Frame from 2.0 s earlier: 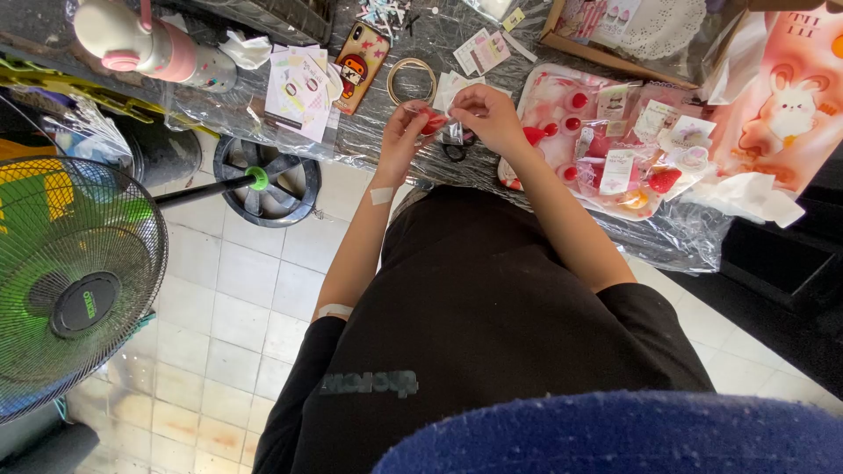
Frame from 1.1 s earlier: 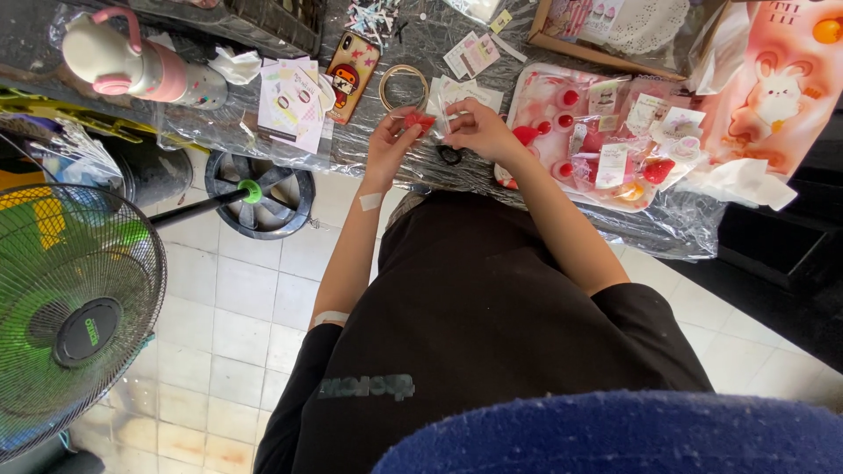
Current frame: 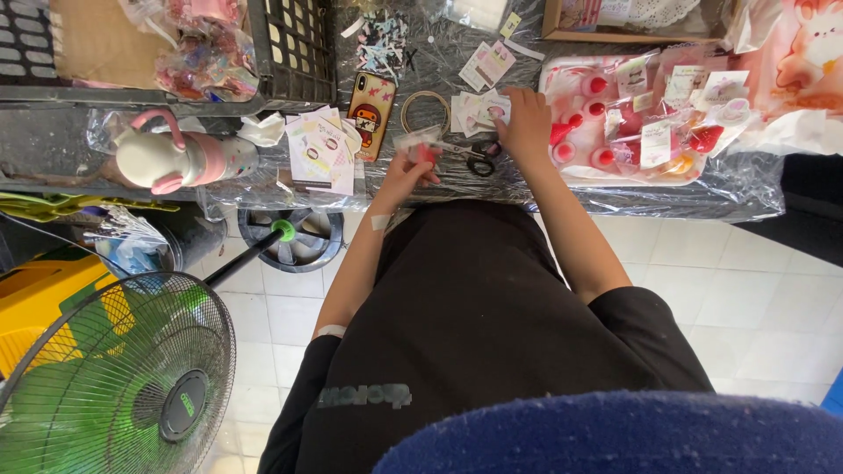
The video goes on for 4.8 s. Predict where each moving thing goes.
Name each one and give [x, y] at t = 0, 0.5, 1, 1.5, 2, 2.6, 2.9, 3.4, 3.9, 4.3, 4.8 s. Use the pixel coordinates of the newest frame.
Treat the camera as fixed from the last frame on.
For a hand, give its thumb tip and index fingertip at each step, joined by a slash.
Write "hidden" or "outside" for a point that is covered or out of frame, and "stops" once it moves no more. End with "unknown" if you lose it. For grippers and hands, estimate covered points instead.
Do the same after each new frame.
clear bag with red strawberry charm: [421, 149] [437, 154] [444, 154] [452, 155] stops
square sticker with pink picture: [491, 112] [489, 118] [469, 133] [469, 125] [475, 126] [475, 134] [471, 131] [466, 126] [461, 122] [429, 120] [452, 123]
white square backing paper: hidden hidden hidden hidden hidden hidden hidden hidden [473, 121] [500, 119] [510, 120]
left hand: [430, 163]/[436, 150] [444, 166]/[427, 141] [455, 143]/[455, 128] [457, 135]/[450, 116] [483, 141]/[476, 121] [481, 138]/[483, 124] [480, 139]/[481, 126] [472, 135]/[475, 128] [434, 122]/[441, 122] [405, 124]/[410, 123] [432, 128]/[433, 130]
right hand: [494, 119]/[500, 95] [505, 114]/[507, 108] [490, 125]/[482, 124] [499, 119]/[491, 123] [493, 124]/[486, 130] [489, 131]/[484, 133] [487, 134]/[483, 134] [481, 138]/[479, 137] [491, 133]/[491, 134] [518, 127]/[523, 126] [457, 150]/[467, 136]

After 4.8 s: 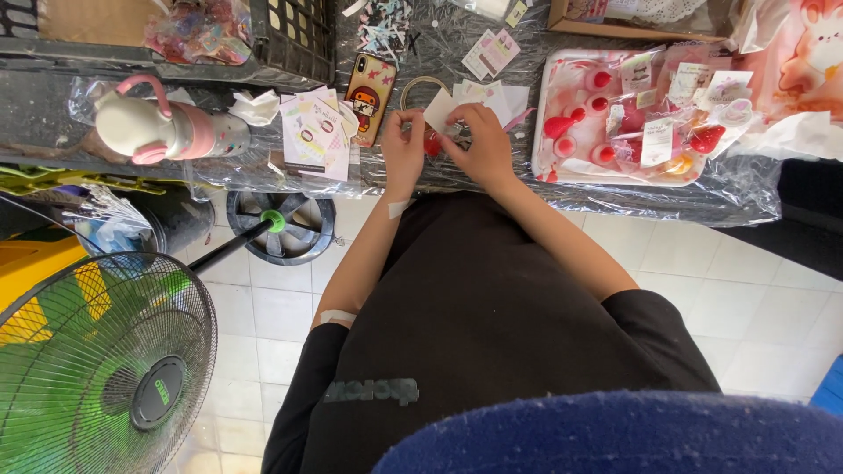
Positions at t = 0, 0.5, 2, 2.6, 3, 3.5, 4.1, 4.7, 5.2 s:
clear bag with red strawberry charm: [433, 142] [433, 142] [433, 108] stops
white square backing paper: [495, 108] [558, 40] stops
left hand: [420, 115]/[420, 117] [418, 118]/[423, 117] [414, 107]/[435, 93] stops
right hand: [442, 137]/[453, 123] [465, 117]/[469, 113] [461, 114]/[463, 114] [460, 114]/[461, 114] [461, 112]/[462, 112] [463, 112]/[462, 112] [461, 113]/[464, 114] [460, 115]/[463, 117] [456, 120]/[467, 119]

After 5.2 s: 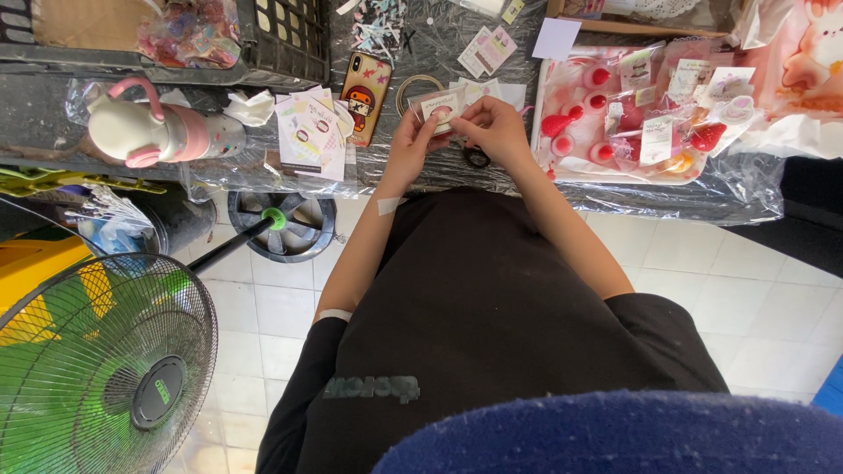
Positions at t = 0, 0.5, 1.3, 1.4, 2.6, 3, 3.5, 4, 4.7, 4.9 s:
clear bag with red strawberry charm: [427, 112] [429, 118] [430, 116] [433, 116] [448, 126] [454, 120] [475, 118] [482, 121] [440, 114] [438, 119]
square sticker with pink picture: [440, 112] [438, 113] [439, 112] [443, 114] [449, 111] [457, 108] [470, 101] [474, 105] [469, 108] [472, 99]
left hand: [433, 117]/[435, 98] [418, 110]/[434, 102] [441, 129]/[436, 104] [443, 133]/[439, 106] [430, 125]/[437, 111] [432, 115]/[438, 107] [445, 114]/[443, 97] [462, 115]/[462, 104] [434, 107]/[450, 100] [435, 116]/[441, 97]
right hand: [455, 122]/[465, 121] [458, 119]/[459, 120] [459, 116]/[466, 102] [460, 113]/[460, 104] [472, 111]/[467, 114] [480, 108]/[473, 111] [486, 106]/[484, 112] [494, 99]/[488, 99] [489, 103]/[475, 106] [467, 127]/[467, 112]

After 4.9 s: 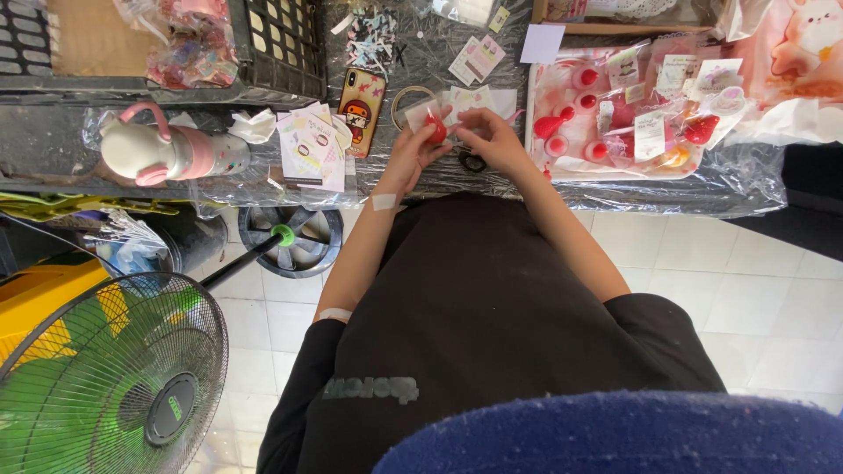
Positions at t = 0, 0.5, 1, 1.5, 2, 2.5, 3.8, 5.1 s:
clear bag with red strawberry charm: [433, 126] [438, 134] [425, 158] [422, 159] [418, 139] [438, 119] [428, 148] [428, 148]
square sticker with pink picture: [466, 105] [474, 106] [474, 106] [474, 106] [468, 109] [467, 95] [491, 118] [491, 118]
left hand: [430, 123]/[436, 105] [423, 135]/[436, 132] [416, 153]/[415, 149] [431, 171]/[392, 139] [428, 156]/[387, 119] [447, 136]/[409, 100] [420, 167]/[415, 157] [423, 172]/[412, 153]
right hand: [461, 133]/[461, 118] [458, 147]/[454, 133] [483, 143]/[482, 143] [499, 140]/[504, 128] [475, 126]/[473, 102] [476, 110]/[484, 82] [437, 154]/[442, 147] [451, 157]/[453, 152]

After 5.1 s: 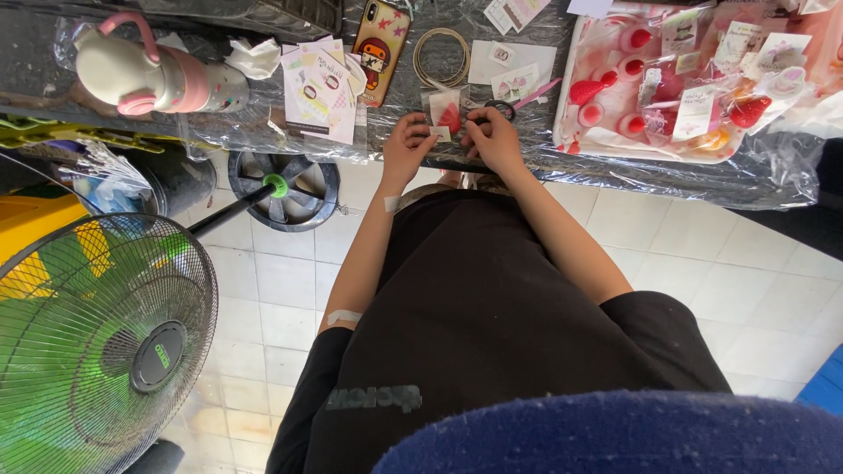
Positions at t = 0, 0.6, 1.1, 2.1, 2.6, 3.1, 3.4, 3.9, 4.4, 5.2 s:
small white label: [440, 133] [417, 126] [433, 60] [484, 23] stops
small yellow-green label: hidden hidden hidden outside [492, 46] [440, 126] [439, 135] [442, 134] [445, 135] [436, 129]
left hand: [435, 137]/[424, 116] [409, 133]/[403, 120] [426, 65]/[418, 64] [419, 60]/[421, 48] [434, 122]/[436, 114] [431, 134]/[435, 130] [433, 137]/[432, 134] [433, 134]/[422, 115] [438, 137]/[434, 132] [429, 130]/[430, 125]
right hand: [468, 124]/[469, 118] [491, 99]/[496, 89] [501, 67]/[509, 44] outside [449, 112]/[457, 110] [438, 140]/[444, 138] [451, 130]/[455, 122] [452, 135]/[459, 134] [461, 121]/[471, 115] [461, 121]/[463, 110]

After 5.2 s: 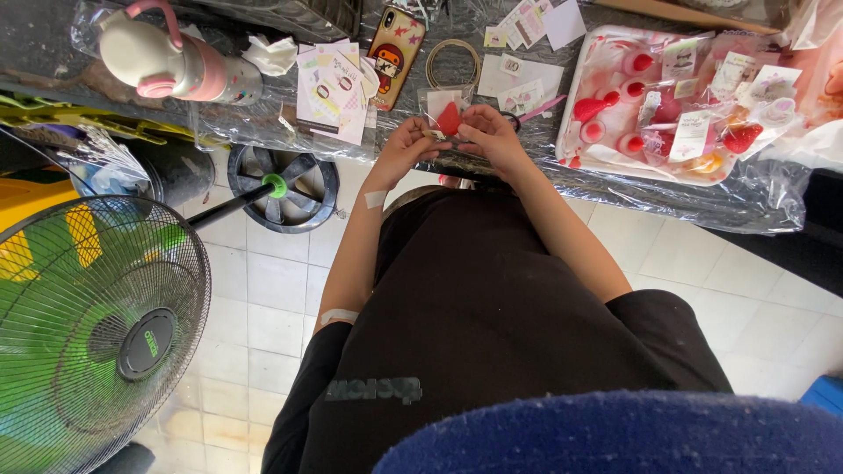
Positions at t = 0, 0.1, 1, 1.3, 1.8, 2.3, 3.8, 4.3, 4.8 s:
clear bag with red strawberry charm: [447, 115] [447, 114] [470, 92] [471, 95] [479, 89] [493, 91] [474, 94] stops
small yellow-green label: [437, 134] [437, 134] [459, 115] [454, 114] [459, 105] [437, 117] [466, 110] [460, 111] [460, 116]
left hand: [430, 136]/[431, 132] [430, 134]/[431, 131] [453, 117]/[451, 79] [453, 120]/[455, 76] [456, 113]/[458, 93] [435, 126]/[427, 115] [462, 114]/[453, 104] [456, 117]/[449, 103] [456, 119]/[448, 104]
right hand: [462, 129]/[465, 118] [465, 125]/[466, 116] [486, 97]/[483, 87] [488, 97]/[484, 86] [496, 91]/[493, 86] [505, 90]/[506, 88] [489, 97]/[485, 85] [494, 95]/[482, 89] [471, 116]/[478, 87]

